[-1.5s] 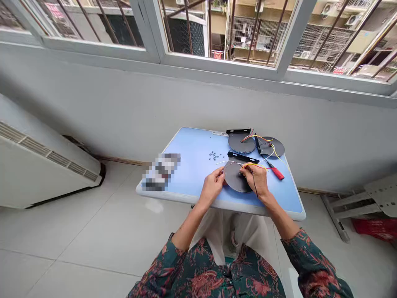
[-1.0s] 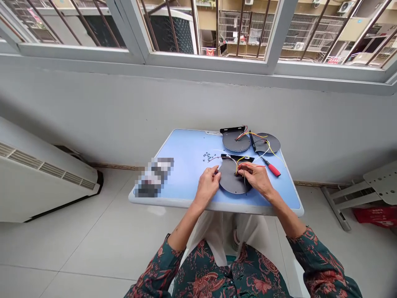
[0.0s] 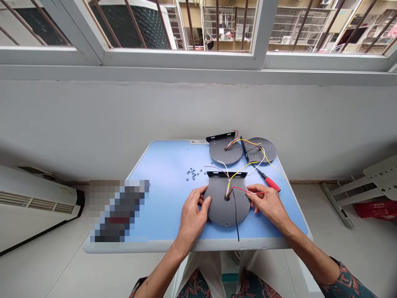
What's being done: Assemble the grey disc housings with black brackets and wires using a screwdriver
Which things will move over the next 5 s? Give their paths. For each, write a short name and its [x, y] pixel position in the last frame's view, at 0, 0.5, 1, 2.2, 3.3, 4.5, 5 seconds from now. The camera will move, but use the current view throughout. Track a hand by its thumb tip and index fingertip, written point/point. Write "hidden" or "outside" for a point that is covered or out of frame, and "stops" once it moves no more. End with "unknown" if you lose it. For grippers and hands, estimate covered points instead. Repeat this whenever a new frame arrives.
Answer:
left hand: [208, 196]/[209, 188] [206, 196]/[207, 186] [204, 197]/[202, 185] [205, 198]/[207, 187] [214, 228]/[203, 189] [212, 227]/[224, 206] [239, 235]/[243, 219]
right hand: [246, 192]/[244, 190] [243, 195]/[242, 194] [240, 194]/[241, 193] [241, 196]/[241, 195] [245, 210]/[241, 190] [244, 214]/[240, 193] [244, 213]/[239, 197]

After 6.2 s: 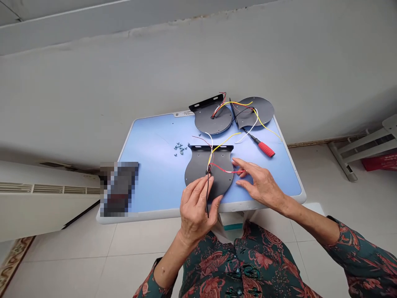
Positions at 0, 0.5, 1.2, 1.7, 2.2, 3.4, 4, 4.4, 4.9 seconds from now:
grey disc housing with black bracket and wires: [209, 171] [215, 174] [217, 172] [215, 170] [211, 169] [210, 173] [207, 179] [206, 182] [206, 183]
left hand: [217, 194]/[215, 176] [225, 193]/[220, 179] [227, 187]/[208, 169] [226, 186]/[206, 168] [219, 185]/[200, 169] [212, 188]/[197, 170] [209, 194]/[197, 173] [211, 197]/[199, 178] [211, 199]/[209, 184]
right hand: [239, 180]/[231, 159] [237, 180]/[229, 160] [236, 179]/[228, 160] [236, 180]/[229, 160] [235, 180]/[228, 160] [222, 171]/[221, 175] [221, 184]/[215, 181] [220, 196]/[216, 184] [221, 199]/[214, 185]

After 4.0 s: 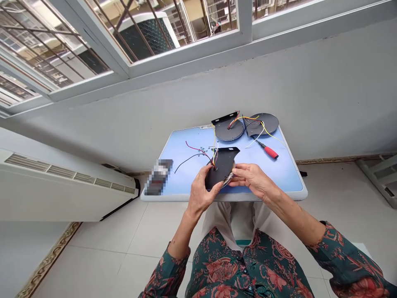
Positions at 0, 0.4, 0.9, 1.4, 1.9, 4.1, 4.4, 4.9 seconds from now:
left hand: [221, 181]/[213, 166] [222, 185]/[214, 170] [222, 187]/[222, 174] [222, 189]/[223, 175] [225, 192]/[225, 177] [224, 194]/[226, 180] [223, 193]/[227, 178] [222, 194]/[230, 180]
right hand: [229, 170]/[226, 171] [228, 176]/[226, 173] [229, 178]/[225, 174] [230, 176]/[225, 174] [228, 177]/[224, 174] [223, 183]/[231, 181] [234, 182]/[239, 181] [234, 180]/[239, 180]

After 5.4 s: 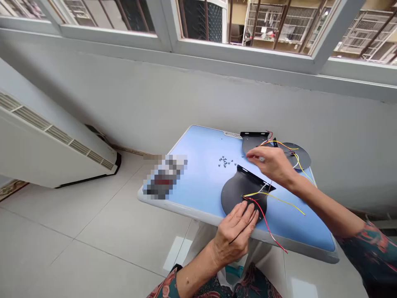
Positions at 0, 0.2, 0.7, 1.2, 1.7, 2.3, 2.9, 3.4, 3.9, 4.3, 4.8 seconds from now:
small screw: hidden hidden hidden hidden [274, 225] [264, 215] [263, 216] [261, 219] stops
right hand: [252, 158]/[249, 160] [230, 159]/[226, 161] [230, 161]/[226, 163] [242, 151]/[237, 152] [279, 224]/[275, 225] [267, 216]/[264, 218] [267, 216]/[262, 220] [265, 217]/[260, 220] [264, 218]/[257, 220] [262, 218]/[258, 220] [261, 216]/[259, 219]

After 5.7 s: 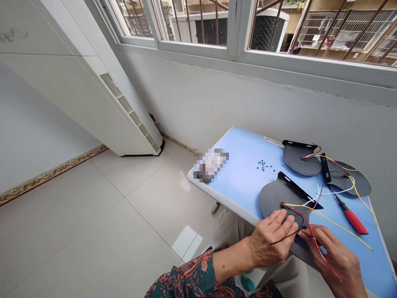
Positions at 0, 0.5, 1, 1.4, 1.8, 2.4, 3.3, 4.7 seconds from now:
red-handled screwdriver: [348, 214] [348, 214] [348, 214] [348, 214] [348, 214] [348, 214] [348, 214] outside
left hand: [292, 242]/[297, 227] [293, 248]/[295, 229] [292, 245]/[297, 226] [286, 236]/[300, 222] [289, 236]/[305, 222] [289, 236]/[306, 223] [290, 237]/[305, 222] [283, 236]/[303, 229]
right hand: [305, 236]/[304, 241] [303, 239]/[298, 231] unknown

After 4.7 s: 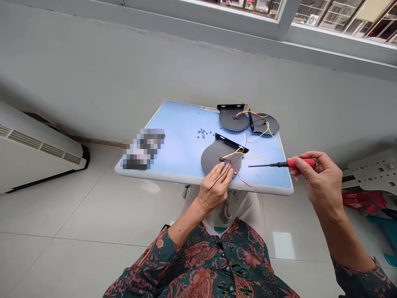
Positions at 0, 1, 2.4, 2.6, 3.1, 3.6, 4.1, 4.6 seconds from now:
red-handled screwdriver: [288, 164] [264, 164] [250, 156] [249, 155] [247, 152] [257, 142] [278, 122] [269, 145]
left hand: [225, 180]/[236, 169] [225, 181]/[235, 169] [236, 173]/[241, 166] [238, 168]/[240, 171] [235, 167]/[239, 172] [236, 169]/[241, 170] [205, 135]/[208, 136] [212, 133]/[214, 136]
right hand: [295, 160]/[300, 158] [268, 160]/[271, 159] [245, 149]/[254, 153] [241, 147]/[253, 150] [240, 141]/[251, 144] [262, 129]/[263, 128] [290, 115]/[291, 122] [272, 143]/[274, 145]

